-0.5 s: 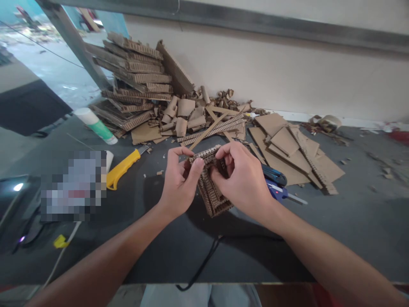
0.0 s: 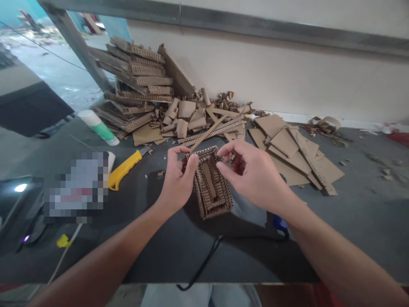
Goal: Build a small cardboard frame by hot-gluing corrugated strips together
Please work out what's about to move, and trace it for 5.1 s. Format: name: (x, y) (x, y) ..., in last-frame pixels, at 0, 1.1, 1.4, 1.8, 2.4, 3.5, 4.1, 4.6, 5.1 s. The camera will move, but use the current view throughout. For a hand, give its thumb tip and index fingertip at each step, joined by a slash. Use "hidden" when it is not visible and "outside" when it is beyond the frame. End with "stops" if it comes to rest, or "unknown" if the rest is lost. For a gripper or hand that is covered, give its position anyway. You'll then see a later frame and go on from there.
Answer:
corrugated cardboard frame: (211, 183) (199, 187) (214, 192) stops
blue hot glue gun: (280, 223) (280, 223) (280, 223) (280, 223) (280, 223) (280, 223) (280, 223) (280, 223) (280, 193)
left hand: (199, 155)/(191, 154) (197, 156)/(192, 155) (206, 168)/(202, 171) (212, 186)/(208, 174) (208, 172)/(202, 163) (160, 168)/(156, 166) (178, 167)/(171, 164) (179, 164)/(175, 165) (179, 157)/(186, 158)
right hand: (222, 164)/(220, 162) (347, 252)/(339, 249) (346, 238)/(337, 232) (325, 221)/(320, 216) (342, 222)/(331, 217) (321, 218)/(316, 223) (312, 216)/(311, 215) (284, 212)/(289, 207) (268, 203)/(275, 203)

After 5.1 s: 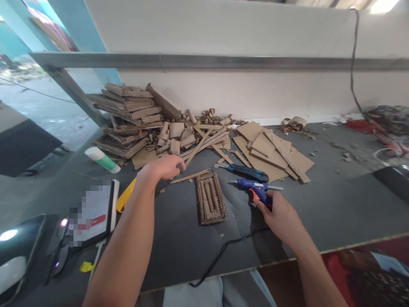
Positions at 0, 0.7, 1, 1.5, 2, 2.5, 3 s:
blue hot glue gun: (257, 189) (245, 149) (235, 162) (236, 161) (233, 163) stops
left hand: (177, 173)/(183, 173) (196, 167)/(194, 168) (199, 168)/(196, 167) (206, 171)/(203, 169) stops
right hand: (257, 199)/(264, 198) (237, 161)/(243, 162) (230, 172)/(242, 174) stops

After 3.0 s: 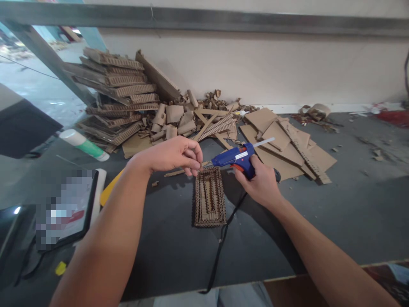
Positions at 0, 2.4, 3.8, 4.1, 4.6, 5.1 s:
blue hot glue gun: (238, 157) (256, 146) (253, 147) stops
left hand: (203, 167)/(199, 165) (216, 189)/(220, 190) (210, 186)/(215, 187) (206, 187)/(218, 191) (206, 189)/(218, 191) (185, 174)/(187, 172)
right hand: (236, 169)/(248, 172) (250, 157)/(252, 160) (245, 161)/(252, 163) (244, 161)/(251, 163) (245, 161)/(252, 165) (244, 161)/(250, 162)

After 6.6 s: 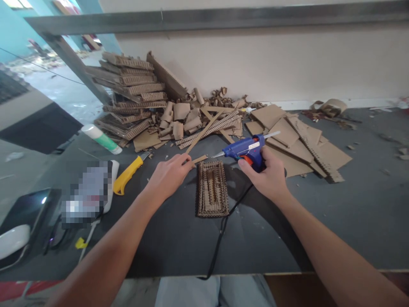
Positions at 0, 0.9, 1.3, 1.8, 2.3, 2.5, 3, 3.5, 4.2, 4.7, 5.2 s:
blue hot glue gun: (247, 150) (242, 153) (229, 160) (224, 166) (237, 156) (244, 152) (240, 154) (237, 157) stops
left hand: (190, 167)/(191, 168) (200, 171)/(196, 174) (212, 180)/(206, 182) (217, 184)/(215, 183) (215, 178)/(209, 181) (207, 171)/(200, 174) (201, 165)/(198, 164) (204, 169)/(199, 168) (205, 167)/(200, 166) stops
right hand: (240, 162)/(249, 162) (236, 163)/(245, 164) (218, 178)/(226, 172) (216, 182)/(221, 171) (226, 172)/(231, 165) (234, 165)/(241, 160) (234, 167)/(242, 164) (233, 170)/(246, 172) stops

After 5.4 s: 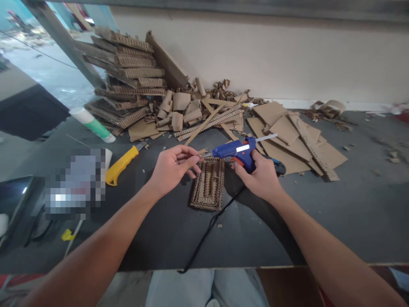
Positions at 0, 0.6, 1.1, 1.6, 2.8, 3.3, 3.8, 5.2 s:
blue hot glue gun: (238, 150) (244, 147) stops
left hand: (203, 158)/(197, 157) (198, 159)/(198, 155) (204, 173)/(207, 176) (204, 175)/(206, 178) (202, 175)/(206, 179) (204, 175)/(204, 179) (205, 177)/(205, 178) (198, 166)/(196, 165)
right hand: (235, 165)/(245, 167) (237, 160)/(249, 163) (240, 157)/(246, 155) (240, 157)/(248, 157) stops

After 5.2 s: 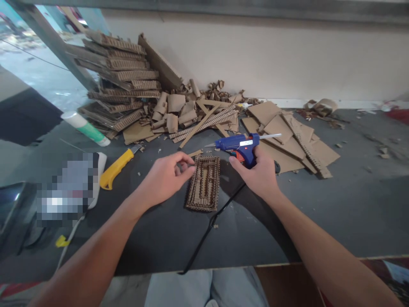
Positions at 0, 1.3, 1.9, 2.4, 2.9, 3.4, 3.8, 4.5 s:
blue hot glue gun: (240, 145) (242, 145) (249, 140) (256, 137) (254, 137) (243, 143) stops
thin cardboard strip: (194, 153) (193, 154) (181, 155) (180, 159) (179, 163) (178, 167) stops
left hand: (193, 167)/(191, 166) (188, 157)/(191, 149) (187, 156)/(189, 151) (208, 145)/(210, 145) (214, 148)/(213, 149) (200, 144)/(199, 144) (202, 146)/(200, 146) (201, 147)/(200, 147)

